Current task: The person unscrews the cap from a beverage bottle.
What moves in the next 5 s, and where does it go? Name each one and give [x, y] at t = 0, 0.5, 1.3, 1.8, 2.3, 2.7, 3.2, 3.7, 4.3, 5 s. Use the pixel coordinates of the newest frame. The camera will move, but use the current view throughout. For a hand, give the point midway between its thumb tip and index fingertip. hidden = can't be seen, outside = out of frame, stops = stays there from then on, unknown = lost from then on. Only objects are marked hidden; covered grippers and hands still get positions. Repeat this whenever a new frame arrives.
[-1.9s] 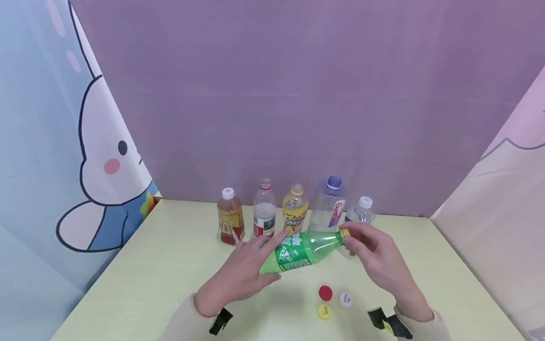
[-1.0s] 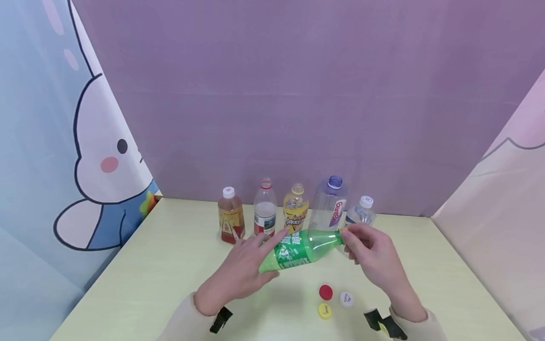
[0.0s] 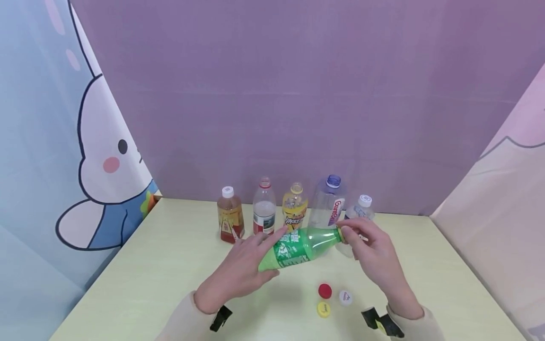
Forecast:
green Sprite bottle: [297, 246] [296, 246] [295, 246] [296, 246] [296, 246] [296, 246] [296, 247] [295, 245] [289, 232] [287, 227]
golden-yellow Sprite cap: [342, 233] [341, 231] [341, 229] [341, 230] [341, 233] [341, 231] [341, 233] [349, 227] [332, 244] [312, 276]
left hand: [281, 252] [281, 251] [280, 251] [280, 251] [279, 252] [279, 251] [279, 251] [278, 250] [273, 240] [275, 239]
right hand: [340, 228] [338, 229] [339, 229] [339, 231] [339, 230] [339, 230] [340, 230] [348, 226] [328, 247] [308, 281]

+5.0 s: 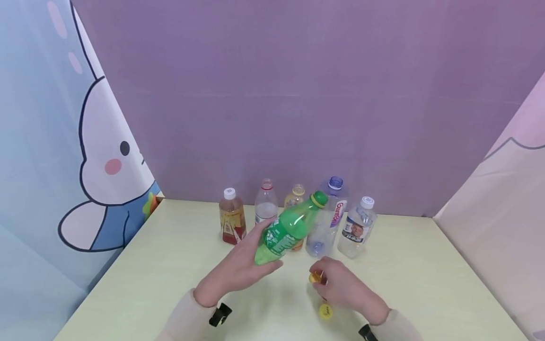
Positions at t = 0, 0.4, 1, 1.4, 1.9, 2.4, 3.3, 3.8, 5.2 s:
green Sprite bottle: [289, 229] [289, 229] [289, 230] [295, 233] [309, 247] [332, 243] [375, 233] [389, 226] [393, 224]
golden-yellow Sprite cap: [314, 278] [309, 289] stops
left hand: [277, 241] [278, 242] [280, 243] [287, 247] [299, 260] [256, 223] [226, 203] [229, 206] [229, 209]
right hand: [310, 283] [305, 295] [301, 282] [303, 243] [306, 242] [331, 232] [375, 223] [392, 215] [395, 214]

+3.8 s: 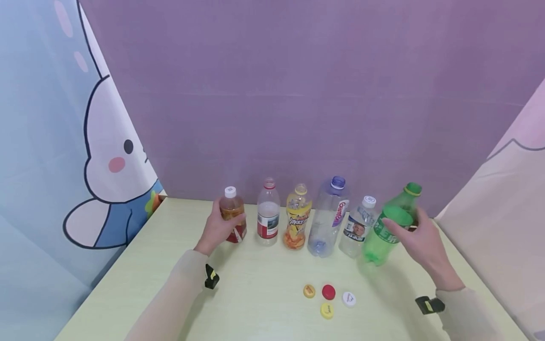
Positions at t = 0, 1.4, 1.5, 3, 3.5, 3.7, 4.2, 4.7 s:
amber and red labeled tea bottle: [233, 216] [233, 217] [232, 217] [253, 227] [272, 245] [275, 250] stops
white tea bottle cap: [230, 191] [230, 192] [229, 192] [262, 201] [297, 230] [309, 243] stops
left hand: [232, 205] [231, 208] [231, 208] [259, 220] [280, 241] [287, 248] [291, 252] [289, 252]
right hand: [393, 214] [396, 214] [396, 215] [346, 220] [319, 240] [315, 248] [313, 251] [309, 252]

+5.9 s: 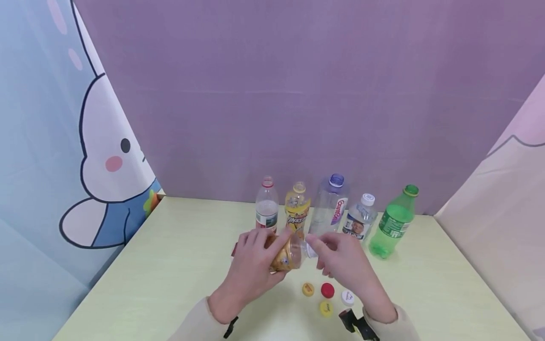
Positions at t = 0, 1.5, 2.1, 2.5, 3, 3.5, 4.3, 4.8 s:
right hand: [306, 242] [300, 247] [298, 246] [301, 243] [299, 245] [297, 244] [295, 247] [295, 250]

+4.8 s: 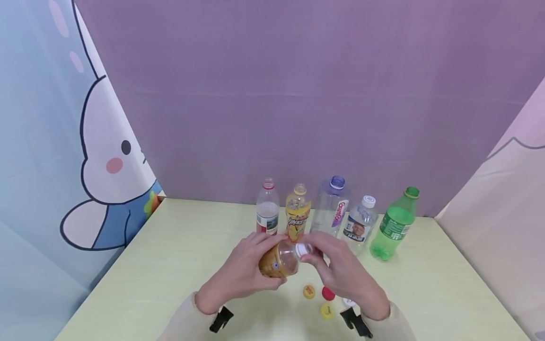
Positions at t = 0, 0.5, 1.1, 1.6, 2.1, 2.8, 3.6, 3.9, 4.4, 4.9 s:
right hand: [296, 252] [300, 247] [298, 249] [298, 250] [301, 241] [299, 249] [300, 246] [300, 250] stops

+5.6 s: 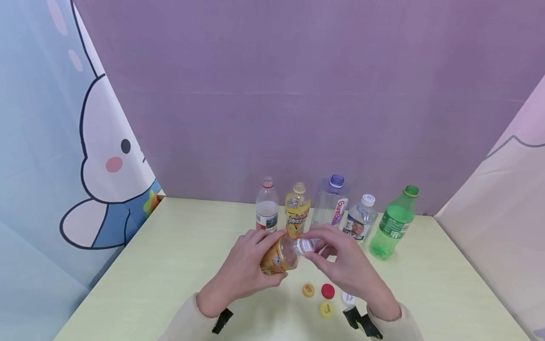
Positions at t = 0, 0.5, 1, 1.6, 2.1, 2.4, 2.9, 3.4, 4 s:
amber and red labeled tea bottle: [271, 258] [270, 256] [265, 244] [258, 237] [255, 232] [251, 231] [243, 222] [238, 225] [239, 226]
white tea bottle cap: [307, 245] [311, 242] [311, 252] [306, 292] [306, 310] stops
left hand: [285, 256] [283, 253] [273, 242] [265, 233] [262, 228] [257, 226] [247, 216] [239, 216] [240, 216]
right hand: [302, 249] [306, 243] [308, 253] [301, 296] [299, 318] [299, 318] [306, 295] [342, 240] [367, 205]

